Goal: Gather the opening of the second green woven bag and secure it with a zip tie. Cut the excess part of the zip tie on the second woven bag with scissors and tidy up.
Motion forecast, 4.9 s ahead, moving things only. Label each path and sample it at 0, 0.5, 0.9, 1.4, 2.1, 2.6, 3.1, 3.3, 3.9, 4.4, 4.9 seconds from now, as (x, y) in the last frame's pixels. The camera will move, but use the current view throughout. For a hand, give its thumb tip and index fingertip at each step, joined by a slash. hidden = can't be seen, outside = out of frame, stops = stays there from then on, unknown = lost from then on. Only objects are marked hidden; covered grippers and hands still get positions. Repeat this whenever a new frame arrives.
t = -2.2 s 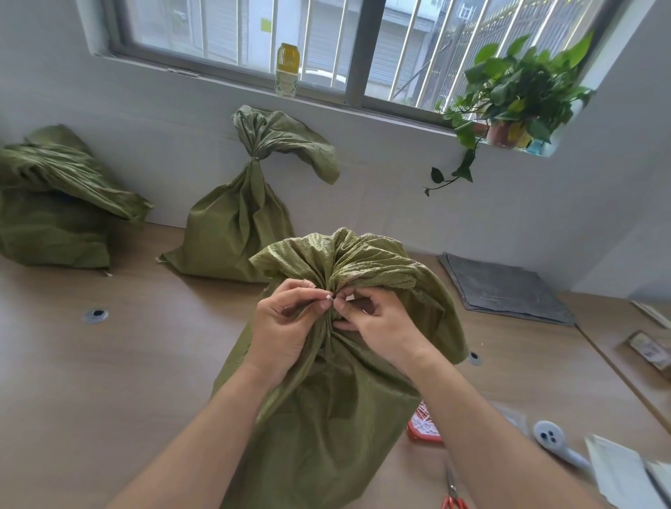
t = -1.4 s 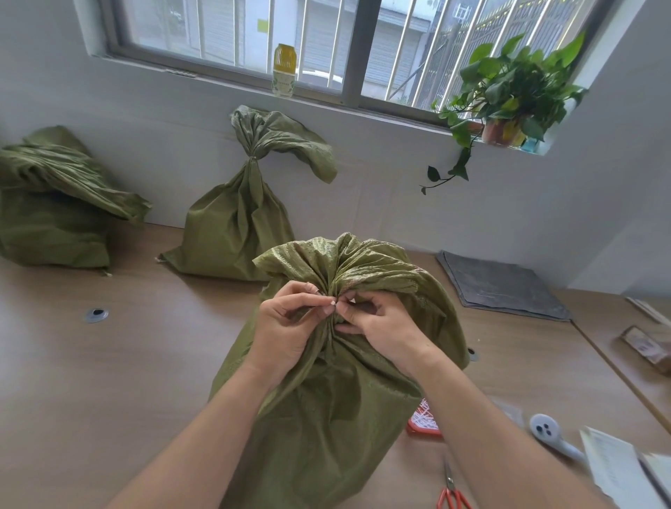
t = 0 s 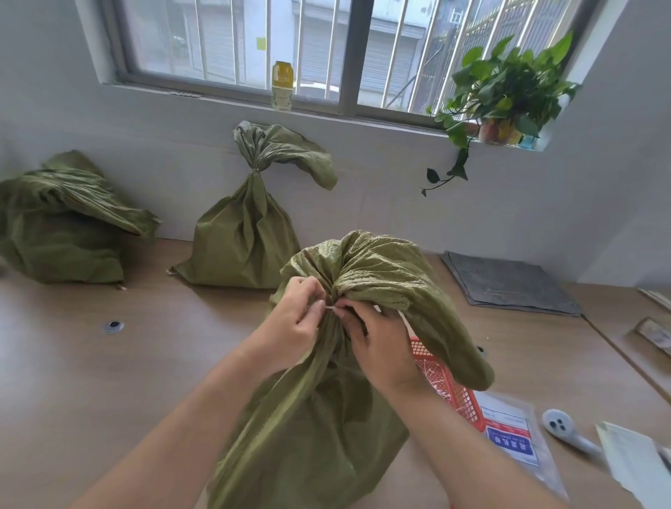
green woven bag: (320, 388) (322, 391) (333, 388) (324, 383) (315, 378) (290, 365) (296, 371) stops
orange-handled scissors: (464, 490) (464, 490) (464, 490) (464, 490) (464, 490) (464, 490) (464, 490) (464, 490) (481, 498) (495, 505) (470, 497)
white zip tie: (329, 307) (338, 308) (341, 312) (337, 312) (320, 291) (276, 253) stops
left hand: (323, 303)/(325, 307) (347, 301)/(329, 321) (343, 310)/(334, 332) (339, 302)/(329, 325) (320, 286)/(315, 301) (299, 299)/(304, 318) (296, 303)/(312, 308) (327, 323)/(338, 321) (476, 422)/(478, 424) (486, 453)/(471, 450) (470, 455)/(459, 456)
right hand: (343, 307)/(340, 303) (351, 305)/(344, 297) (348, 315)/(348, 303) (342, 311)/(345, 309) (339, 306)/(337, 289) (316, 315)/(332, 302) (327, 320)/(334, 313) (365, 341)/(361, 335) (512, 449)/(484, 436) (510, 501)/(499, 496) outside/(483, 507)

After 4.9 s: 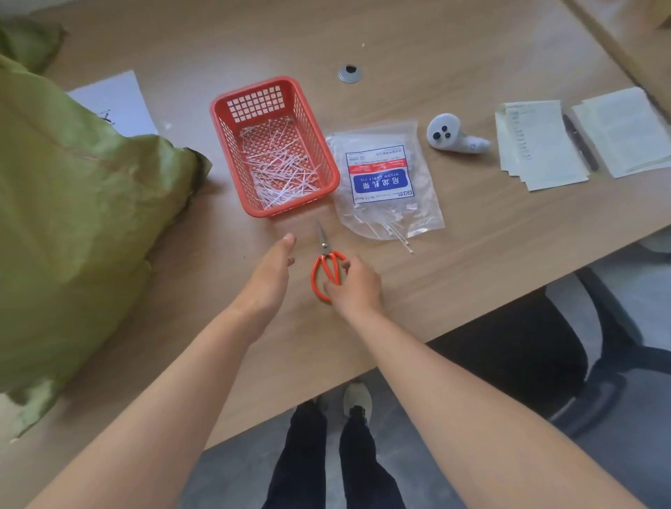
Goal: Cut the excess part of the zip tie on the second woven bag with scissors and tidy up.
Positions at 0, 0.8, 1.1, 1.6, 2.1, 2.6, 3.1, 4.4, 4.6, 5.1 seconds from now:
green woven bag: (73, 231) (73, 231) (73, 231) (73, 231) (73, 231) outside outside outside outside outside
orange-handled scissors: (328, 262) (315, 275) (287, 241) (1, 133) outside outside outside outside outside outside
left hand: (287, 234)/(292, 234) (270, 237)/(282, 241) (208, 206)/(236, 206) unknown
right hand: (327, 279)/(340, 267) (311, 290)/(319, 289) (273, 243)/(281, 255) outside/(14, 157) outside outside outside outside outside outside

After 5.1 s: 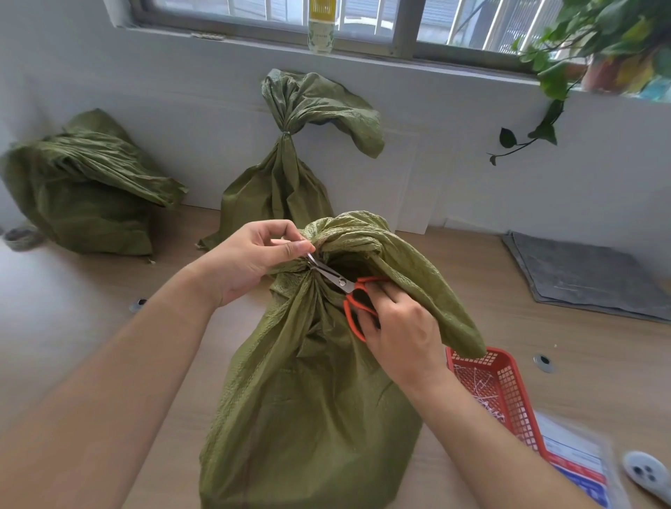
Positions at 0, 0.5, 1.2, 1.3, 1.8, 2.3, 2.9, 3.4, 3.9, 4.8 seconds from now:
green woven bag: (315, 369) (316, 374) (300, 337) (300, 337) (300, 337) (300, 337) (300, 337) (300, 337) (300, 337) (291, 345)
orange-handled scissors: (354, 293) (359, 299) (372, 348) (391, 364) (502, 459) outside outside outside outside hidden
white zip tie: (311, 261) (264, 245) stops
white zip tie tail piece: hidden (316, 270) (323, 257) (347, 271) (492, 362) (550, 413) hidden hidden hidden hidden
left hand: (312, 248)/(304, 254) (311, 246)/(302, 251) (310, 243)/(309, 242) (333, 257)/(332, 256) (470, 354)/(471, 355) (532, 403)/(539, 398) (483, 428)/(488, 423) (481, 430)/(477, 430) (399, 367)/(398, 365) (244, 289)/(221, 295)
right hand: (356, 300)/(367, 289) (361, 305)/(367, 298) (369, 344)/(371, 352) (381, 355)/(381, 365) (470, 456)/(471, 457) outside outside outside (458, 422)/(456, 408) (334, 273)/(364, 267)

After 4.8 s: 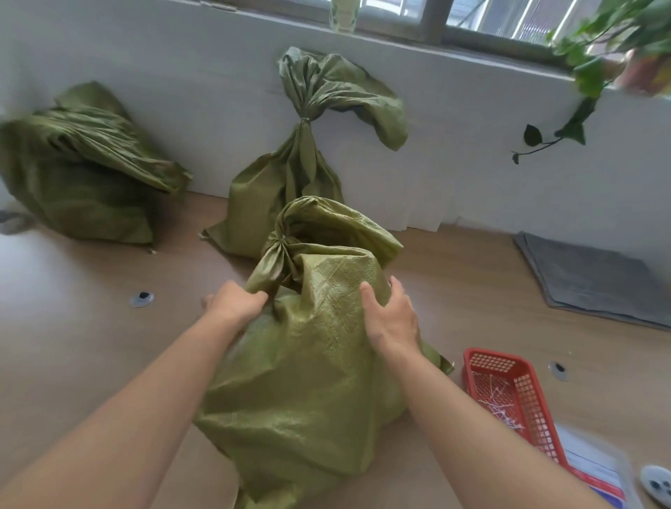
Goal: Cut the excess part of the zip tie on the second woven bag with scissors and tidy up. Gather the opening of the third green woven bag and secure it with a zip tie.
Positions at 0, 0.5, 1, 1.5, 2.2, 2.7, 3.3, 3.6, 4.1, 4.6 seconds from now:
green woven bag: (309, 352) (312, 356) (334, 347) (373, 259) (451, 186) (446, 211) stops
white zip tie: (280, 240) (280, 240) (350, 238) (443, 155) (520, 115) (505, 148) (505, 148) (505, 148) hidden hidden
left hand: (264, 292)/(236, 296) (259, 316)/(271, 317) (310, 273)/(327, 277) (380, 197)/(400, 195) (458, 149)/(464, 138) (445, 183)/(439, 168) (428, 148)/(418, 142) (334, 164)/(322, 168) outside outside
right hand: (366, 279)/(395, 273) (368, 274)/(388, 284) (434, 281)/(429, 287) (511, 247)/(501, 251) (535, 193)/(531, 193) (514, 204)/(523, 193) (538, 179)/(531, 158) (458, 186)/(444, 159) (41, 233)/(61, 183) outside

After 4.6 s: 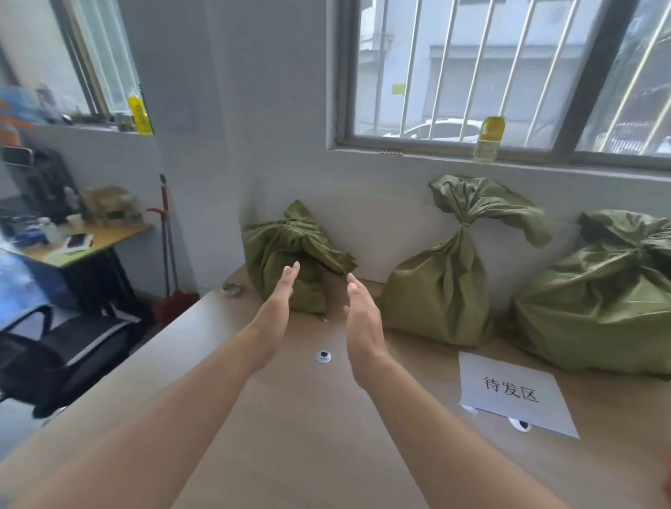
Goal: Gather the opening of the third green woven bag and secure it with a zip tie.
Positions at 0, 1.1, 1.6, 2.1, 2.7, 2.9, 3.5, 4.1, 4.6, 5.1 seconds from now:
green woven bag: (291, 260) (291, 260) (288, 265) (281, 272) (280, 264) (285, 276) (348, 340) (463, 379) (487, 365) (500, 366)
left hand: (288, 265)/(299, 259) (242, 208)/(252, 210) (282, 232)/(282, 219) (261, 221)/(267, 217) (241, 220)/(246, 214) (241, 234)/(248, 225) (301, 273)/(308, 262) (493, 325)/(487, 311) (489, 314)/(494, 350) (521, 334)/(536, 370)
right hand: (351, 289)/(347, 274) (275, 243)/(280, 249) (283, 225)/(295, 234) (269, 230)/(269, 217) (232, 205)/(261, 199) (264, 217)/(272, 209) (365, 253)/(359, 245) (579, 287)/(566, 273) (669, 309)/(649, 291) outside/(656, 306)

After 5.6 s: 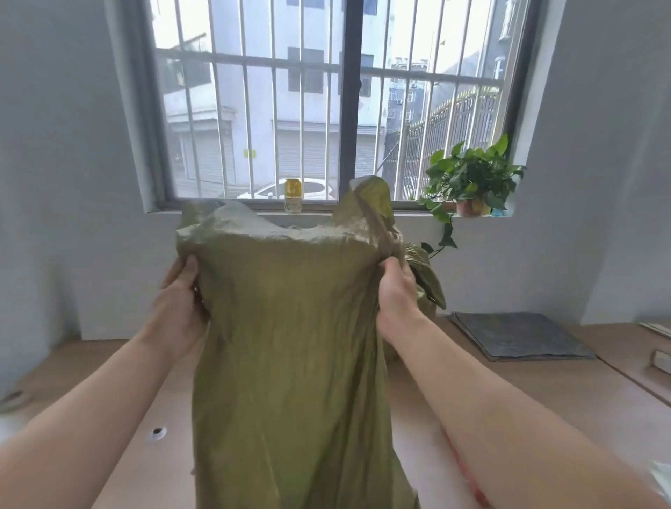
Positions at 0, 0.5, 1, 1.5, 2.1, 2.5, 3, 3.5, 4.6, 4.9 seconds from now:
green woven bag: (294, 362) (285, 395) (277, 365) (278, 350) (285, 346) (287, 344) (291, 343) (293, 337) (301, 384) (297, 389)
left hand: (200, 259)/(209, 243) (196, 288)/(214, 280) (186, 297)/(189, 290) (172, 292)/(171, 283) (212, 275)/(210, 277) (232, 313)/(222, 296) (233, 313)/(238, 298) (266, 307)/(270, 306) (274, 281)/(269, 292) (284, 304)/(286, 300)
right hand: (382, 265)/(376, 253) (358, 267)/(355, 267) (360, 269)/(370, 271) (373, 278)/(388, 258) (381, 266)/(366, 273) (361, 283)/(366, 274) (335, 298)/(347, 282) (334, 297)/(331, 296) (316, 305)/(307, 294) (304, 318)/(301, 302)

